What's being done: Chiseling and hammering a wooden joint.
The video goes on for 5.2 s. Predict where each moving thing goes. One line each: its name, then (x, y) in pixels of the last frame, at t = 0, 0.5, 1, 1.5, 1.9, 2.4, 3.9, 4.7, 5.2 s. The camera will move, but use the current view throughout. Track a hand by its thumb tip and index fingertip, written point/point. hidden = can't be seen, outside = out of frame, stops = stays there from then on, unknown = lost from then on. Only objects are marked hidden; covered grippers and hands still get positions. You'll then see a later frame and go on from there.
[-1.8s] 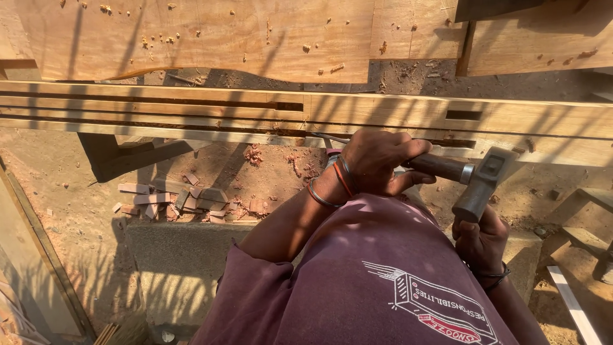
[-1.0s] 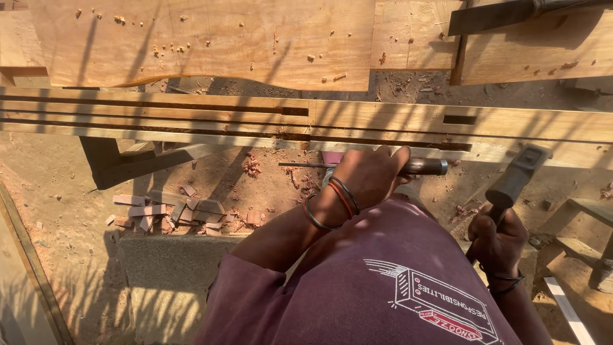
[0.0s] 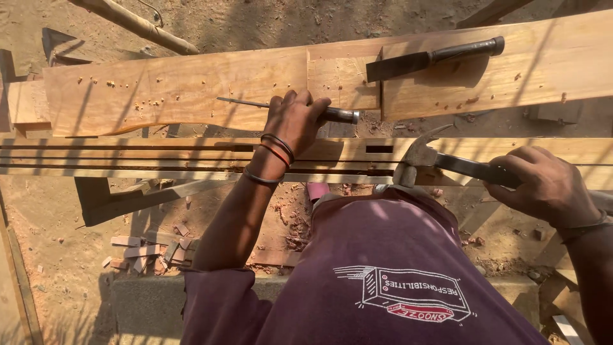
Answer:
claw hammer: (469, 168) (496, 161) stops
narrow chisel with metal-capped handle: (292, 108) (340, 110) (350, 97) (340, 91) (338, 96) (374, 80) (443, 54) stops
wide flat chisel: (434, 58) (434, 58) (452, 50) (536, 77) (512, 69) (534, 61) (515, 59) (354, 168) (253, 155)
left hand: (321, 117)/(326, 107) (368, 119)/(373, 101) (366, 108)/(376, 102) (348, 108)/(355, 106) (340, 103)/(350, 103) (387, 85)/(398, 81) (314, 195)/(301, 162) (389, 168)/(385, 123) (283, 158)/(277, 152)
right hand: (492, 190)/(497, 170) (495, 106)/(505, 85) (467, 66)/(476, 52) (541, 96)/(549, 88) (518, 87)/(524, 75) (541, 84)/(546, 75) (521, 91)/(519, 84) (397, 172)/(395, 146) (516, 181)/(459, 186)

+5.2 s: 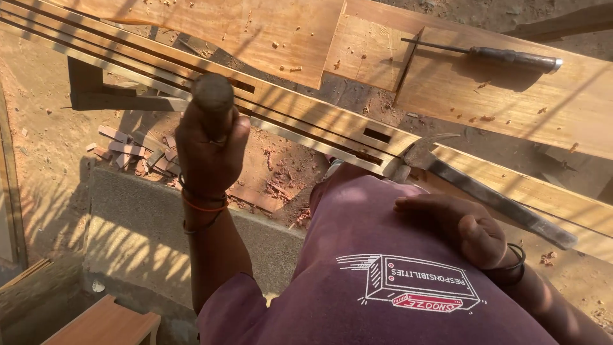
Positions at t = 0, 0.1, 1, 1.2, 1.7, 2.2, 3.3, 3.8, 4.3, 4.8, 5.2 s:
claw hammer: (479, 193) (479, 193) (461, 172) (463, 141) (347, 101) (232, 106) (226, 110) (221, 112) (219, 110) (225, 108) (219, 89)
wide flat chisel: (213, 103) (193, 128) (175, 120) (181, 120) (186, 120) (185, 129) (185, 139) hidden hidden hidden (184, 127)
left hand: (242, 118)/(235, 110) (232, 130)/(223, 127) (214, 108)/(211, 108) (219, 108)/(213, 109) (218, 109)/(213, 111) (220, 105)/(196, 76) (224, 114)/(221, 107) (220, 112)/(221, 110) (227, 108)/(226, 110) (214, 108)/(215, 101) (225, 104)/(230, 105)
right hand: (467, 222)/(414, 206) (457, 234)/(421, 211) (475, 196)/(498, 187) (463, 172)/(481, 185) (364, 143)/(378, 100) (285, 159)/(241, 93) (288, 130)/(238, 111) (286, 127)/(226, 101) (288, 130)/(227, 97) (277, 127)/(239, 100) (272, 131)/(229, 84)

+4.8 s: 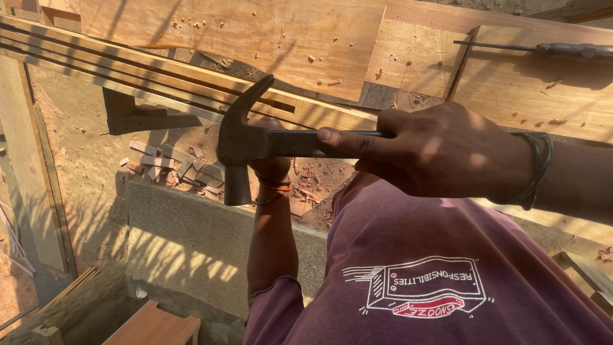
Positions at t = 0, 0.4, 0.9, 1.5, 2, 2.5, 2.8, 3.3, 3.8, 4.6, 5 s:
claw hammer: (308, 144) (311, 129) (295, 149) (298, 159) (321, 130) (330, 122) (311, 146) (312, 145) (313, 144) (317, 155) (318, 152)
wide flat chisel: hidden (246, 155) hidden hidden (222, 158) (271, 155) (256, 172) (259, 170) (260, 168) hidden hidden
left hand: (272, 131)/(270, 122) (289, 128)/(291, 128) (276, 132)/(281, 137) (291, 140)/(289, 143) (268, 130)/(272, 114) (302, 136)/(301, 145) (303, 145)/(297, 140) (304, 145)/(301, 142) (304, 141)/(301, 135) (302, 134)/(295, 150) (302, 135)/(297, 149)
right hand: (365, 161)/(334, 141) (369, 172)/(334, 129) (370, 172)/(328, 143) (361, 170)/(325, 158) (376, 160)/(335, 126) (390, 167)/(356, 118) (381, 191)/(341, 142) (381, 186)/(339, 141) (382, 186)/(342, 142) (398, 179)/(329, 150) (384, 168)/(320, 151)

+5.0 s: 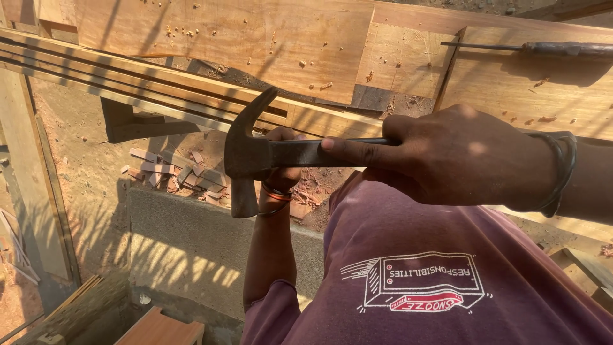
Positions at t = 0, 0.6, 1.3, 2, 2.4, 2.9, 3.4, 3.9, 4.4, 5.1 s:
claw hammer: (312, 153) (304, 162) (321, 140) (297, 147) (309, 163) (327, 134) (318, 157) (324, 164) (323, 164) (338, 131)
wide flat chisel: hidden hidden (216, 159) (258, 174) (274, 150) (263, 161) (271, 155) (277, 150) (278, 148) (268, 162)
left hand: (298, 137)/(293, 150) (301, 134)/(293, 149) (264, 135)/(263, 125) (299, 142)/(296, 141) (303, 137)/(298, 146) (288, 140)/(287, 122) (303, 140)/(300, 144) (303, 139)/(300, 143) (309, 139)/(302, 147) (302, 142)/(299, 148)
right hand: (378, 168)/(314, 153) (382, 188)/(327, 160) (378, 170)/(344, 139) (387, 173)/(335, 138) (381, 174)/(319, 165) (400, 165)/(367, 134) (400, 180)/(334, 157) (393, 171)/(348, 166) (395, 178)/(350, 164) (393, 173)/(364, 123)

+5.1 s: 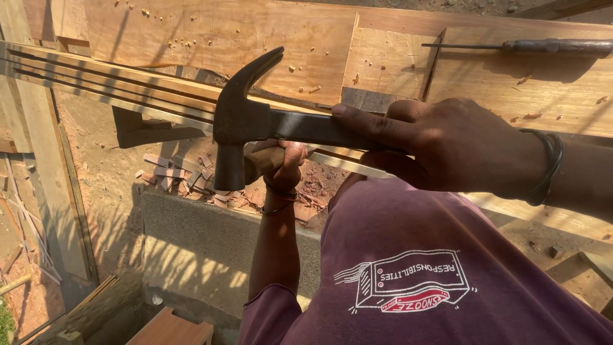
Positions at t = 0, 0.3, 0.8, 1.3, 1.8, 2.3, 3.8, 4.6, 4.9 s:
claw hammer: (318, 128) (316, 135) (294, 169) (306, 170) (319, 163) (334, 136) (334, 171) (328, 159) (326, 151)
wide flat chisel: (264, 162) (270, 168) hidden hidden hidden (272, 166) hidden hidden (280, 182)
left hand: (296, 142)/(294, 148) (305, 153)/(299, 168) (302, 148)/(303, 153) (312, 147)/(308, 156) (309, 148)/(305, 158) (300, 148)/(301, 162) (326, 147)/(321, 162) (335, 160)/(334, 155) (327, 159)/(319, 151)
right hand: (373, 167)/(340, 120) (374, 172)/(340, 127) (376, 202)/(312, 149) (383, 193)/(315, 152) (387, 179)/(332, 156) (396, 180)/(351, 121) (405, 205)/(341, 165) (392, 185)/(351, 152) (400, 185)/(353, 137)

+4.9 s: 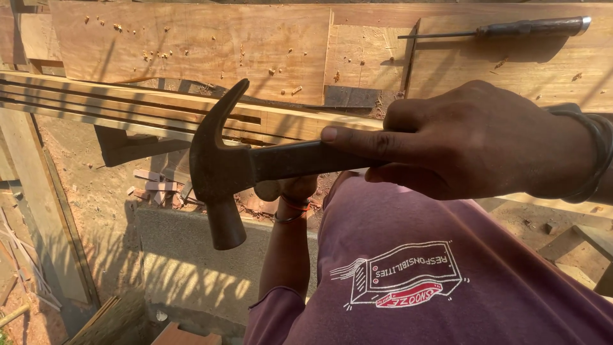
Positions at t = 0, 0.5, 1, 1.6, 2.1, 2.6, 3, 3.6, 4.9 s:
claw hammer: (306, 158) (331, 172) (325, 143) (303, 167) (295, 152) (304, 163) (293, 153) (283, 158) (268, 157)
wide flat chisel: (270, 188) (282, 197) (264, 172) (256, 180) (250, 186) (244, 183) (239, 180) (239, 182) (228, 181)
left hand: (316, 161)/(308, 154) (318, 150)/(310, 160) (286, 152)/(286, 146) (296, 146)/(295, 158) (290, 153)/(291, 146) (293, 143)/(296, 154) (274, 145)/(274, 140) (277, 168)/(273, 146) (268, 154)/(270, 152)
right hand: (385, 187)/(332, 144) (399, 191)/(341, 160) (396, 183)/(356, 126) (364, 172)/(322, 162) (364, 189)/(328, 139) (368, 177)/(317, 157) (364, 184)/(322, 140) (334, 163)/(293, 143) (364, 165)/(343, 170)

